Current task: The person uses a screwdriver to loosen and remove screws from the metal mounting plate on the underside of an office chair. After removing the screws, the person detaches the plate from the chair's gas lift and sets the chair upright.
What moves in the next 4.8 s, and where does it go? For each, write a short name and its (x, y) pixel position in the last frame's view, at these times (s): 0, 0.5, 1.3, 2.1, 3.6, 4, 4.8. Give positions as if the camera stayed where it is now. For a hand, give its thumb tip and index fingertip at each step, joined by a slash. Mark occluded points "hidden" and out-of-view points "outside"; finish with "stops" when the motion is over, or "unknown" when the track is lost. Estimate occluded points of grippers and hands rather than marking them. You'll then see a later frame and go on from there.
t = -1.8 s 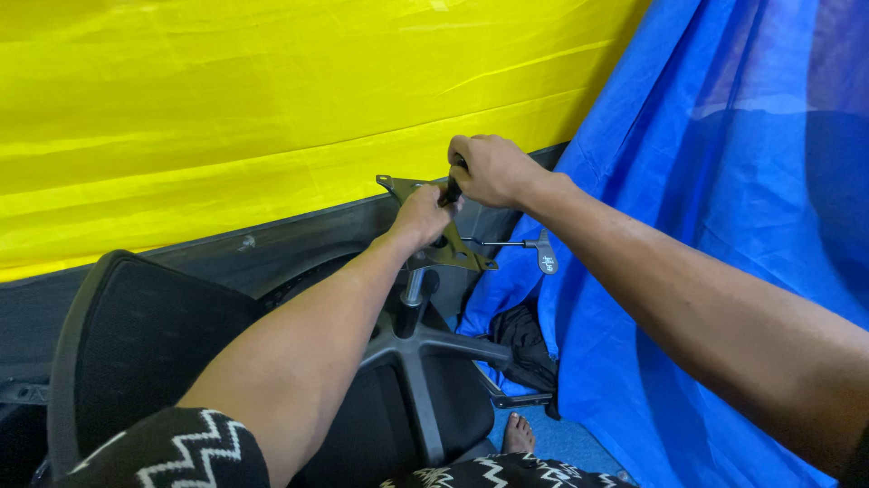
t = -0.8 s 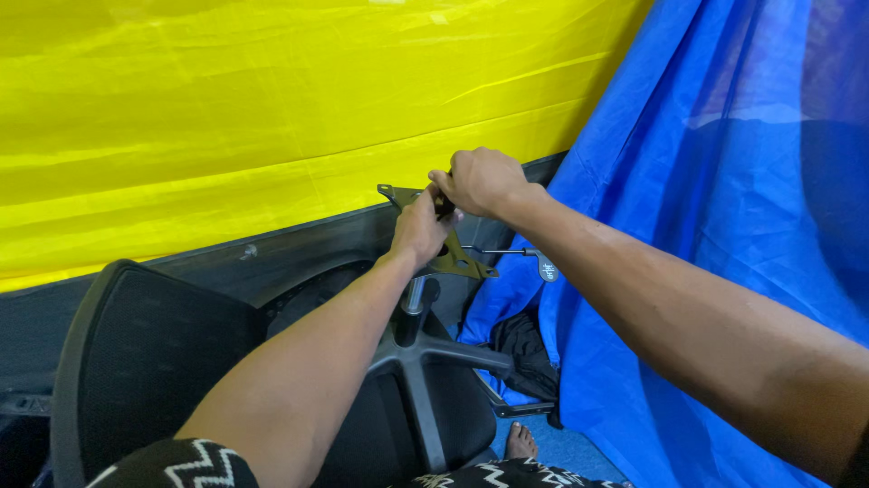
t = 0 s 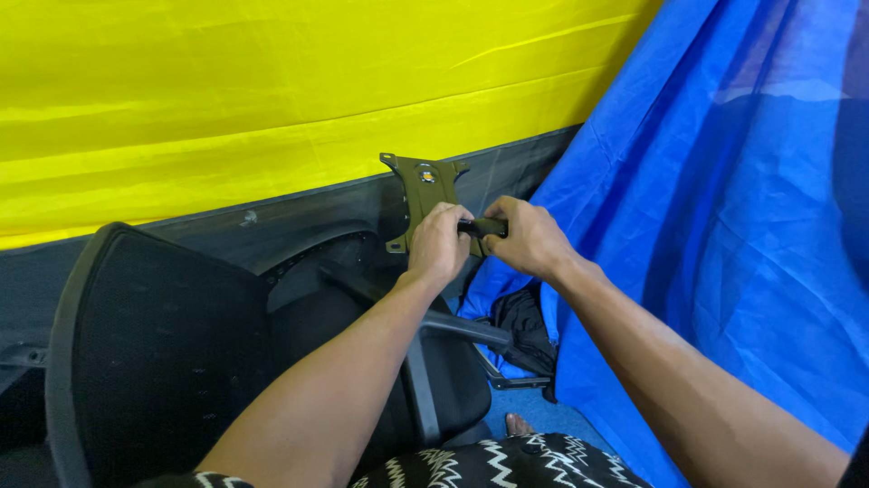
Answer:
black-handled screwdriver: (481, 226) (468, 232) (470, 231) (474, 232) (459, 201) (459, 206) (433, 195)
left hand: (464, 235)/(469, 218) (465, 242)/(462, 219) (465, 243)/(461, 222) (473, 243)/(467, 219) (462, 219)/(451, 199) (457, 224)/(450, 207) (444, 211)/(437, 204)
right hand: (489, 242)/(493, 216) (479, 220)/(484, 238) (485, 218)/(492, 249) (489, 222)/(490, 255) (458, 205)/(462, 179) (461, 195)/(453, 165) (427, 188)/(448, 165)

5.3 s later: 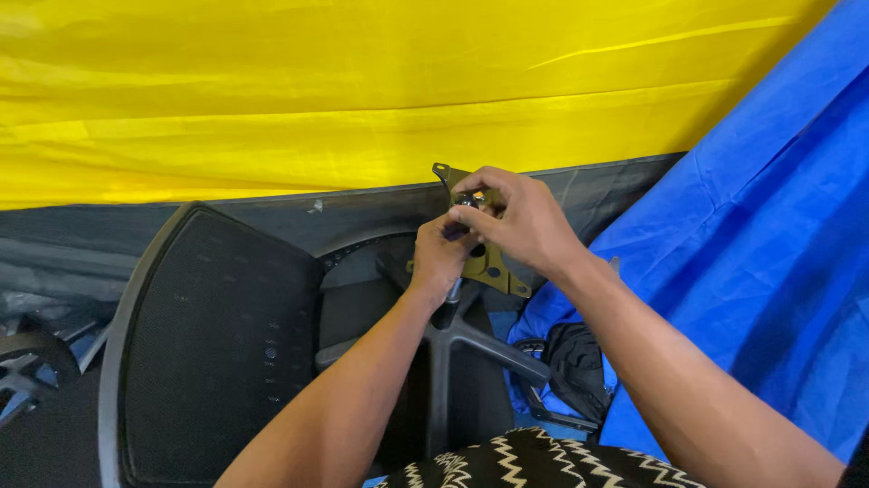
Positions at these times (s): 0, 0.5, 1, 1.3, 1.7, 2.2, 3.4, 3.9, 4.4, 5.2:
black-handled screwdriver: (460, 218) (465, 212) (467, 211) (464, 211) (467, 215) (481, 213) (480, 195) (472, 206) (471, 205) (484, 212)
left hand: (485, 233)/(483, 217) (480, 228)/(481, 231) (481, 229)/(483, 221) (485, 233)/(482, 219) (478, 233)/(479, 236) (487, 235)/(487, 230) (482, 223)/(475, 208) (486, 224)/(478, 218) (488, 230)/(485, 219) (491, 234)/(495, 219)
right hand: (458, 215)/(464, 192) (466, 206)/(451, 190) (454, 209)/(470, 174) (456, 211)/(480, 186) (463, 215)/(449, 200) (461, 207)/(477, 167) (465, 177)/(468, 173) (460, 191)/(487, 179) (470, 183)/(468, 170) (489, 203)/(485, 192)

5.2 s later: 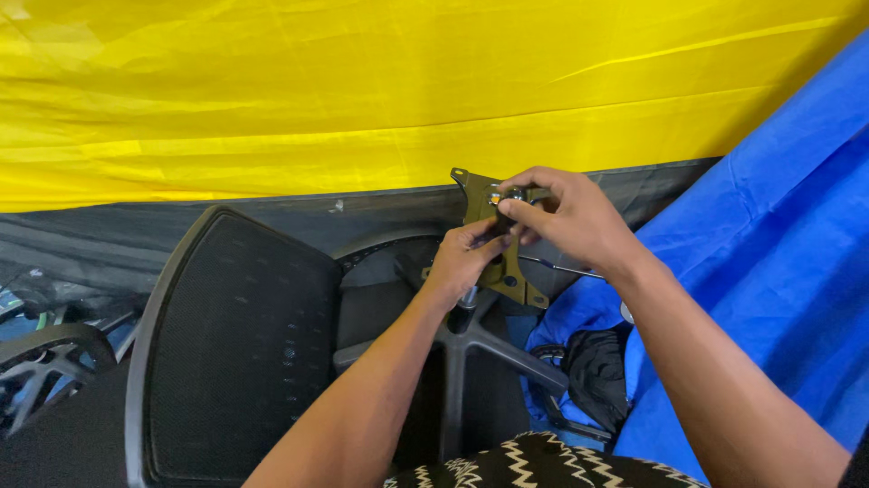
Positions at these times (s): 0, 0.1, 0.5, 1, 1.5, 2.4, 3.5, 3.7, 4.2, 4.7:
black-handled screwdriver: (502, 218) (500, 216) (500, 207) (495, 208) (495, 192) (508, 182) (498, 188) (503, 186) (507, 189) (497, 193)
left hand: (510, 240)/(515, 225) (509, 239)/(509, 230) (504, 233)/(508, 220) (515, 230)/(496, 202) (514, 203)/(498, 171) (517, 203)/(491, 180) (506, 200)/(482, 177) (511, 205)/(491, 184) stops
right hand: (505, 209)/(502, 199) (493, 211)/(511, 193) (487, 215)/(491, 182) (474, 203)/(515, 194) (494, 182)/(500, 158) (499, 174)/(504, 156) (494, 183)/(496, 158) (488, 185)/(522, 172) (494, 186)/(520, 173) (484, 196)/(506, 176)

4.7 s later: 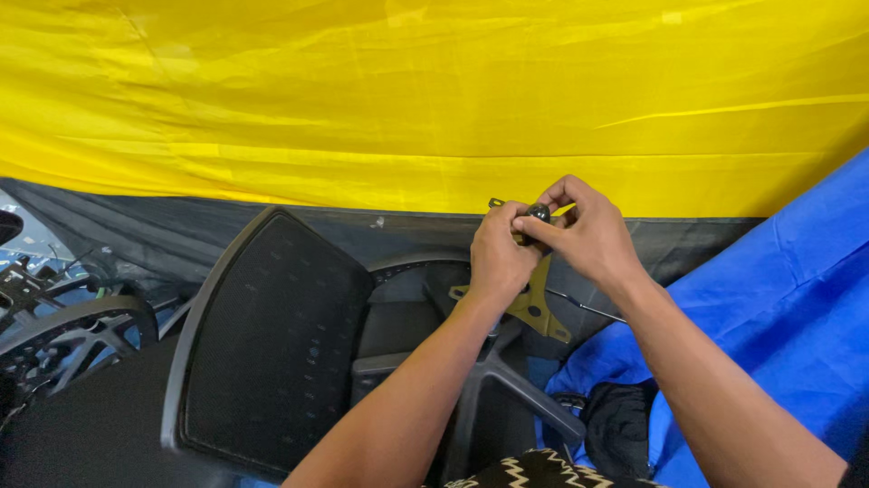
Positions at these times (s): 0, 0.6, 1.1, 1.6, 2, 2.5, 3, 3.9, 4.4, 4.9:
black-handled screwdriver: (534, 224) (540, 223) (537, 221) (537, 218) (543, 222) (539, 218) (544, 215) (554, 233) (554, 227) (560, 221)
left hand: (547, 240)/(527, 220) (544, 235)/(522, 204) (542, 236)/(521, 199) (539, 236)/(520, 203) (534, 246)/(527, 214) (546, 238)/(525, 220) (554, 239)/(538, 212) (557, 250)/(562, 219) (573, 248)/(560, 216) (576, 248)/(548, 208)
right hand: (522, 224)/(544, 208) (536, 220)/(537, 196) (539, 221)/(532, 200) (539, 219)/(531, 196) (536, 223)/(539, 201) (522, 217)/(547, 205) (529, 212)/(558, 199) (544, 224)/(552, 195) (543, 210)/(563, 206) (548, 205)/(564, 197)

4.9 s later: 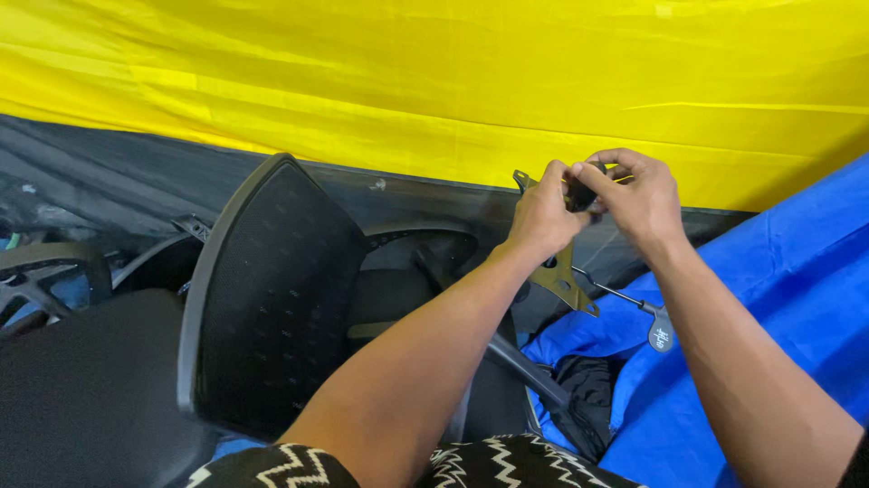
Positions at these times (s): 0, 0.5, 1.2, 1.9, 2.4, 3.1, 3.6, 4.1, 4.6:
black-handled screwdriver: (581, 191) (587, 189) (593, 189) (592, 194) (588, 194) (593, 193) (597, 196) stops
left hand: (590, 218)/(565, 180) (593, 213)/(573, 181) (592, 209)/(587, 189) (601, 220)/(582, 190) (603, 218)/(581, 192) (599, 208)/(583, 176) (600, 209)/(589, 183) (594, 211)/(584, 177) (605, 203)/(599, 176)
right hand: (580, 172)/(589, 168) (591, 179)/(603, 163) (600, 177)/(595, 157) (592, 181)/(601, 177) (592, 184)/(613, 175) (597, 184)/(595, 166) (605, 181)/(600, 166) stops

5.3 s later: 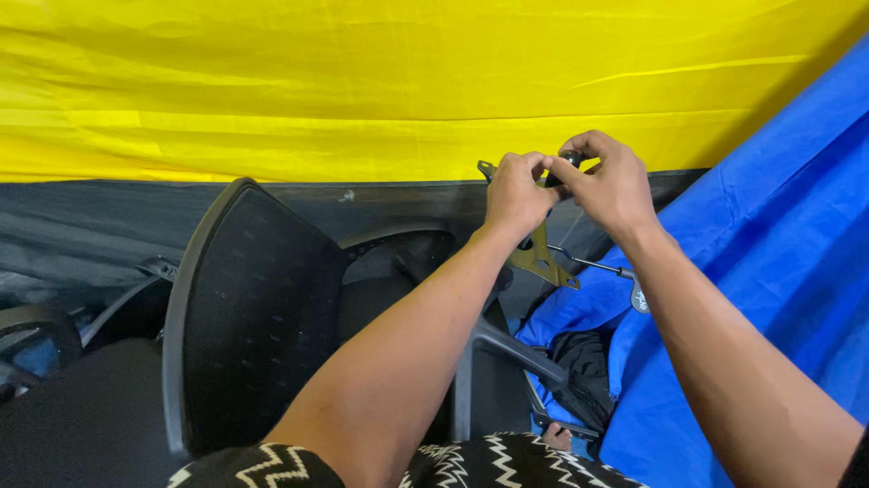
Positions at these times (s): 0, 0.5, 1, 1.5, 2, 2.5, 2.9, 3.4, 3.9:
black-handled screwdriver: (559, 174) (557, 173) (555, 174) (557, 171) (557, 171) (560, 168) (570, 170) (544, 164) (544, 168)
left hand: (567, 193)/(542, 174) (566, 196)/(550, 169) (563, 188)/(557, 166) (574, 182)/(565, 159) (565, 187)/(548, 166) (564, 182)/(547, 161) (567, 189)/(552, 160) (556, 183)/(535, 171) (550, 195)/(534, 162)
right hand: (555, 162)/(569, 151) (556, 166)/(570, 146) (560, 169)/(557, 150) (563, 165)/(563, 142) (566, 153)/(563, 140) (566, 152)/(568, 140) (569, 146)/(567, 133) (546, 150)/(552, 145) (540, 158)/(555, 142)

